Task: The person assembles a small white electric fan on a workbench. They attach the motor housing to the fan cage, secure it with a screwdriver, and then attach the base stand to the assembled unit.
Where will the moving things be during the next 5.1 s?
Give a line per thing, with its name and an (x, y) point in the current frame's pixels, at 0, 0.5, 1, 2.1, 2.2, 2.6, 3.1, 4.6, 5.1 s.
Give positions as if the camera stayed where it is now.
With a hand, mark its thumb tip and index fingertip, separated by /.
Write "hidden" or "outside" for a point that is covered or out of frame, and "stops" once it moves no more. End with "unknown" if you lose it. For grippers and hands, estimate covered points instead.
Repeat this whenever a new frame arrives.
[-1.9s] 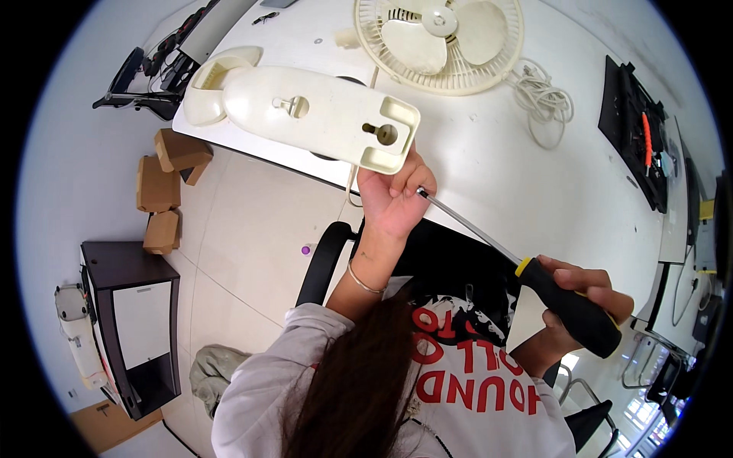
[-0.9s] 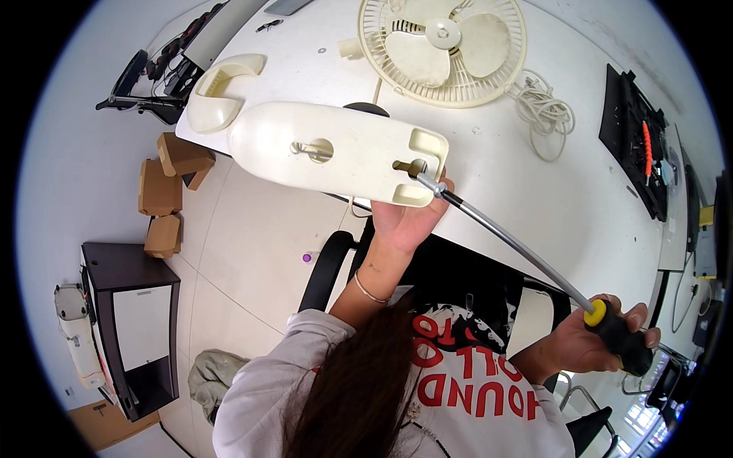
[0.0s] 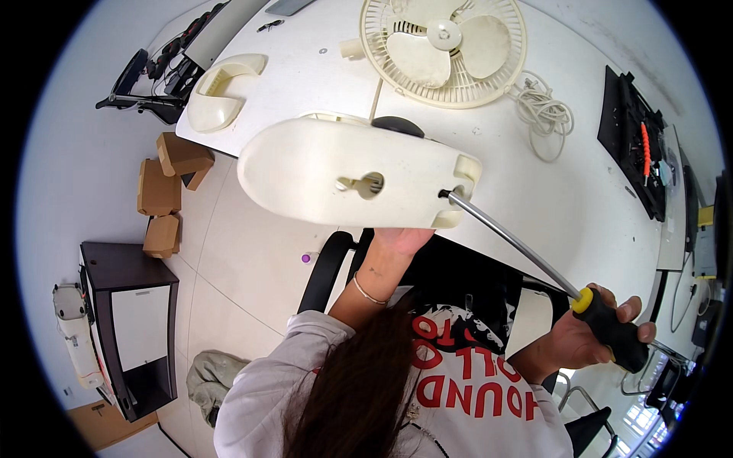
cream plastic fan clamp base: (361, 174) (401, 225) (501, 253) (539, 235) (536, 233) (526, 232) (515, 236) (415, 131) (406, 122)
black and yellow screwdriver: (573, 292) (604, 287) hidden hidden hidden hidden (603, 236) (641, 229) (635, 236)
left hand: (390, 166)/(409, 158) (405, 226)/(426, 184) (432, 220)/(441, 193) (459, 196)/(455, 204) (460, 193)/(454, 202) (460, 200)/(449, 207) (457, 197)/(457, 193) (414, 175)/(430, 156) (425, 172)/(447, 157)
right hand: (588, 361)/(636, 334) (622, 352)/(650, 322) (639, 303)/(651, 278) (655, 254)/(647, 242) (651, 249)/(643, 241) (636, 232)/(624, 224) (622, 230)/(609, 225) (678, 262)/(674, 248) (676, 279)/(676, 262)

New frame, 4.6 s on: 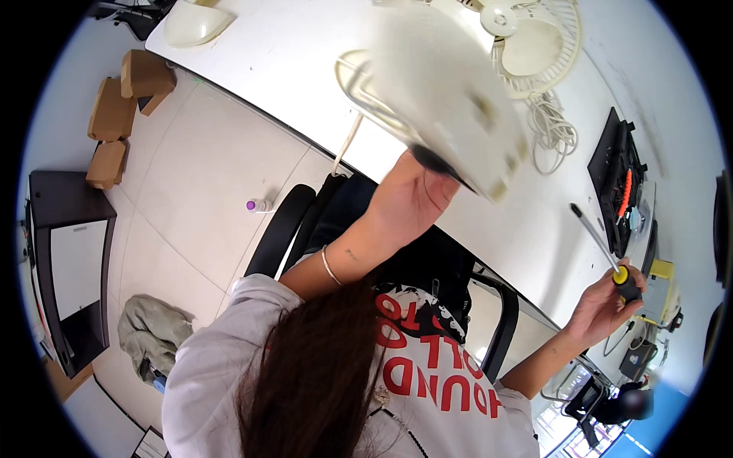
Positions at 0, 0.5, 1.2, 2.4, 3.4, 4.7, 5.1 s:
cream plastic fan clamp base: (441, 103) (431, 90) (497, 227) (514, 198) (532, 148) (560, 142) (553, 104)
black and yellow screwdriver: (614, 266) (607, 271) (653, 373) (675, 277) (569, 243) (572, 254) (567, 250)
left hand: (425, 149)/(448, 134) (435, 148)/(463, 141) (445, 183)/(462, 158) (433, 179)/(448, 154) (494, 118)/(483, 115) (532, 138)/(545, 138) (518, 69)/(525, 61)
right hand: (639, 306)/(638, 292) (636, 320)/(637, 305) (649, 417)/(656, 400) (678, 291)/(679, 268) (599, 269)/(599, 260) (595, 286)/(596, 277) (589, 285)/(592, 275)

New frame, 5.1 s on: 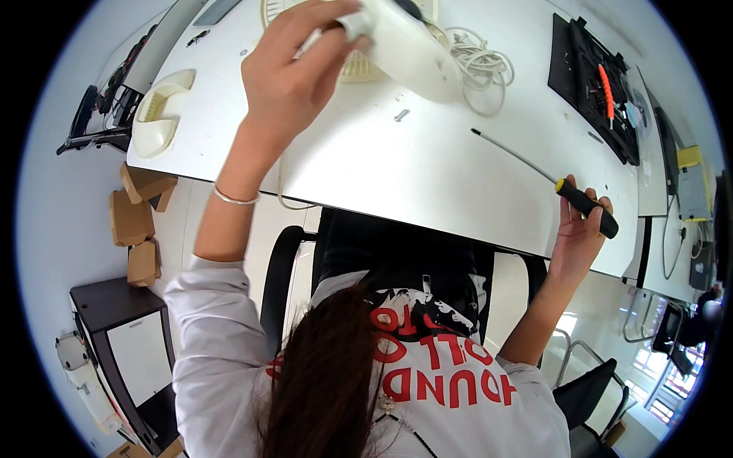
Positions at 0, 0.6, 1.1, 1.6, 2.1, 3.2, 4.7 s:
cream plastic fan clamp base: (407, 48) (238, 82) (265, 87) (272, 89) (277, 87) (344, 65) (323, 79)
black and yellow screwdriver: (557, 183) (497, 169) (521, 182) (532, 181) (536, 179) (501, 207) (503, 223)
small silver screw: (401, 114) (401, 114) (401, 114) (430, 121) (433, 120) (352, 177) hidden
left hand: (350, 45)/(346, 35) (239, 126)/(247, 111) (260, 126)/(269, 116) (265, 127)/(274, 119) (269, 128)/(279, 113) (335, 111)/(353, 115) (319, 122)/(341, 125)
right hand: (598, 211)/(600, 198) (541, 197)/(555, 179) (566, 215)/(577, 196) (576, 211)/(583, 196) (577, 210)/(587, 198) (566, 244)/(570, 214) (518, 261)/(558, 215)

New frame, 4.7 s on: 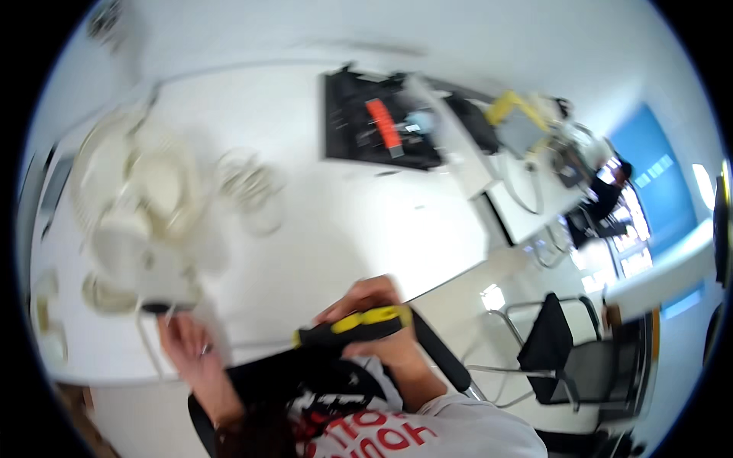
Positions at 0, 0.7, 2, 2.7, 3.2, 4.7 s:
cream plastic fan clamp base: (140, 269) (133, 277) (112, 307) (126, 279) (131, 274) (112, 275)
black and yellow screwdriver: (309, 337) (288, 335) (275, 336) (321, 323) (332, 315) (301, 338)
small silver screw: hidden (190, 348) hidden hidden (195, 357) (186, 364)
left hand: (155, 308)/(170, 304) (153, 311)/(158, 298) (139, 317)/(148, 325) (151, 311)/(151, 308) (163, 303)/(168, 306) (134, 317)/(144, 316)
right hand: (341, 355)/(353, 300) (335, 334)/(345, 285) (326, 339)/(336, 309) (377, 327)/(405, 279) (393, 322)/(409, 271) (357, 353)/(383, 319)

